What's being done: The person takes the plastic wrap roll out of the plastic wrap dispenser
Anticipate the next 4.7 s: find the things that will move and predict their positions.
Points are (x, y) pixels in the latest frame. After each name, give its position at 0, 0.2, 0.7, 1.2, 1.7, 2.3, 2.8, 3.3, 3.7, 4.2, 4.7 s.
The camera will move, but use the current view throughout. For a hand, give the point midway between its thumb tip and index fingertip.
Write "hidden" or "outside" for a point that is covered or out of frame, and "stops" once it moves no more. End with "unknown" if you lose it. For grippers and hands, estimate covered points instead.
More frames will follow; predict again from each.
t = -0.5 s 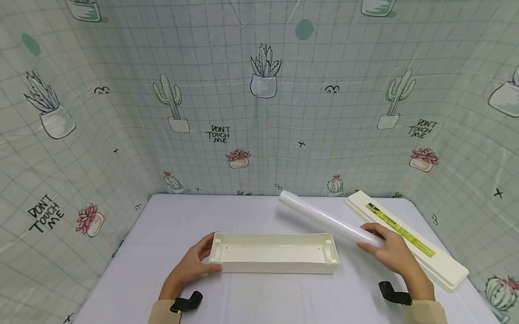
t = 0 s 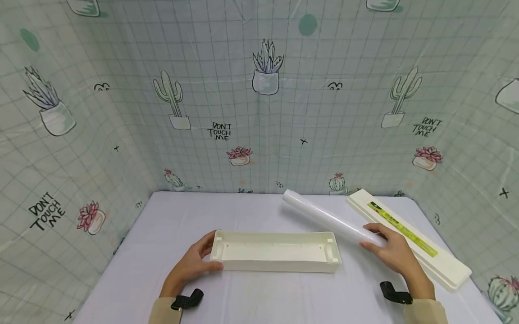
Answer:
white plastic wrap roll: (336, 219) (338, 219) (341, 218) (344, 219) (346, 219) (346, 221) stops
right hand: (361, 233) (362, 233) (365, 234) (368, 235) (369, 235) stops

